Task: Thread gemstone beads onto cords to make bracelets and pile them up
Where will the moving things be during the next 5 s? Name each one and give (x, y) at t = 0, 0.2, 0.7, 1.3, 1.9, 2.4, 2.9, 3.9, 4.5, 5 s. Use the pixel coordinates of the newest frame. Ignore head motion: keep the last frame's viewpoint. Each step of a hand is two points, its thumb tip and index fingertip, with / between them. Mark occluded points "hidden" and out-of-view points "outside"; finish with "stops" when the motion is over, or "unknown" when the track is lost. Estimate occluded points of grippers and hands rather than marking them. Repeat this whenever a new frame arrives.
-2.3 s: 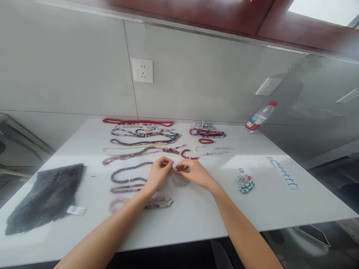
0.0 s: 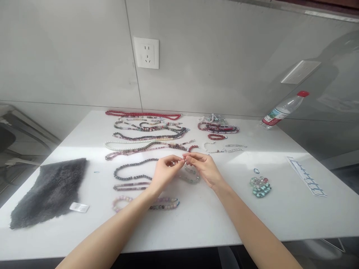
left hand: (185, 160)/(185, 164) (184, 159)/(184, 163) (185, 160)/(184, 164) (183, 158)/(184, 162) (184, 159)/(183, 163) (188, 160)/(186, 155) (185, 157)/(186, 159) (185, 161)/(185, 158) (186, 158)/(185, 155) (182, 155)/(180, 152)
right hand: (187, 157)/(184, 155) (186, 160)/(183, 157) (186, 160)/(184, 158) (187, 159)/(185, 158) (189, 157)/(188, 155) (187, 159)/(186, 159) (184, 160)/(184, 161) (188, 162)/(183, 164) (194, 158)/(193, 158) (205, 163)/(207, 169)

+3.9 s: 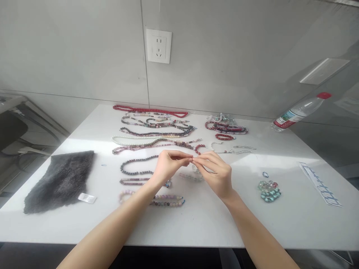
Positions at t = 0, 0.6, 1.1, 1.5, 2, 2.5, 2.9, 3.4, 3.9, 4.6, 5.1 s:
pale translucent bead bracelet: (194, 173) (197, 173) (200, 177) (202, 177) (208, 175) (206, 182) (196, 191) (194, 181) stops
left hand: (193, 160)/(193, 157) (196, 157)/(195, 154) (192, 154)/(190, 151) (196, 158)/(194, 156) (201, 160)/(199, 159) (198, 159)/(197, 157) (203, 164)/(202, 165) (196, 158)/(195, 157) stops
right hand: (196, 161)/(191, 163) (203, 158)/(202, 157) (217, 164)/(219, 169) (220, 168)/(222, 175) (225, 158)/(226, 164) (223, 169)/(224, 174) (209, 177)/(209, 181) (202, 157)/(197, 153) (199, 157)/(197, 162) (196, 159)/(196, 163) (198, 155)/(197, 158)

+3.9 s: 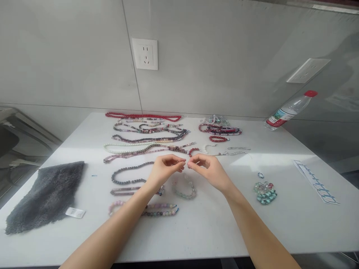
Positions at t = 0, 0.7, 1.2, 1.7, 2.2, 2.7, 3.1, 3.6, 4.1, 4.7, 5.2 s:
left hand: (186, 162)/(185, 162) (184, 162)/(184, 162) (185, 163)/(185, 162) (183, 167)/(190, 168) (183, 171)/(188, 173) (184, 165)/(182, 166) (182, 163)/(183, 163) (182, 162)/(181, 163) (184, 165)/(183, 165) (183, 163)/(182, 166) (184, 161)/(184, 161)
right hand: (189, 162)/(189, 167) (187, 164)/(187, 169) (189, 160)/(188, 163) (188, 163)/(186, 166) (188, 163)/(186, 169) (189, 161)/(186, 162) (187, 164)/(183, 163) (185, 164)/(184, 168) (185, 165)/(184, 167) (185, 171)/(184, 169) (184, 164)/(185, 164)

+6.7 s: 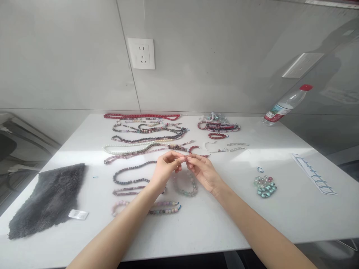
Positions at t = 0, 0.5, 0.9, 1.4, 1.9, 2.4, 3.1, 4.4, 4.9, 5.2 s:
left hand: (186, 157)/(184, 159) (185, 157)/(182, 159) (185, 157)/(185, 157) (185, 157)/(185, 159) (186, 158)/(184, 160) (185, 158)/(184, 160) (184, 159)/(183, 162) (177, 156)/(175, 159) (180, 154)/(179, 156) (189, 161)/(188, 163)
right hand: (188, 158)/(187, 158) (186, 158)/(188, 158) (187, 158)/(188, 157) (189, 155)/(190, 156) (190, 155)/(191, 155) (190, 155)/(191, 155) (194, 152)/(195, 152) (202, 152)/(201, 153) (196, 156)/(196, 158) (193, 158)/(192, 161)

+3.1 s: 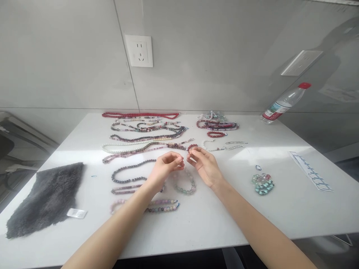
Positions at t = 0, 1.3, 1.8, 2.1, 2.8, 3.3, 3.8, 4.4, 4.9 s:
left hand: (183, 157)/(182, 160) (176, 155)/(174, 157) (179, 152)/(178, 155) (188, 159)/(186, 162) (188, 162)/(186, 164) (188, 161)/(185, 158) (189, 161)/(186, 158) (186, 162)/(186, 157) (181, 162)/(183, 159)
right hand: (193, 150)/(194, 151) (201, 150)/(200, 151) (194, 154)/(195, 156) (192, 157)/(191, 159) (188, 157)/(189, 160) (186, 156)/(188, 158) (187, 157)/(189, 156) (186, 159)/(190, 158) (189, 154)/(189, 155)

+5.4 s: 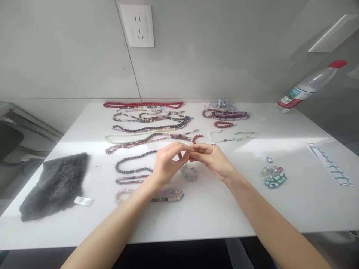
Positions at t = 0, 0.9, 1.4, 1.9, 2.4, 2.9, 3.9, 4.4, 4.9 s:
left hand: (188, 152)/(193, 154) (189, 152)/(195, 152) (183, 152)/(183, 149) (175, 143)/(171, 139) (162, 143)/(159, 139) (164, 142)/(162, 139) (192, 153)/(187, 146) (189, 150)/(187, 144) (185, 150)/(183, 144)
right hand: (191, 152)/(187, 150) (193, 148)/(191, 153) (202, 138)/(201, 141) (201, 138)/(200, 142) (197, 149)/(198, 152) (198, 148)/(198, 152) (196, 147)/(194, 149) (195, 143)/(190, 142) (190, 149)/(190, 152)

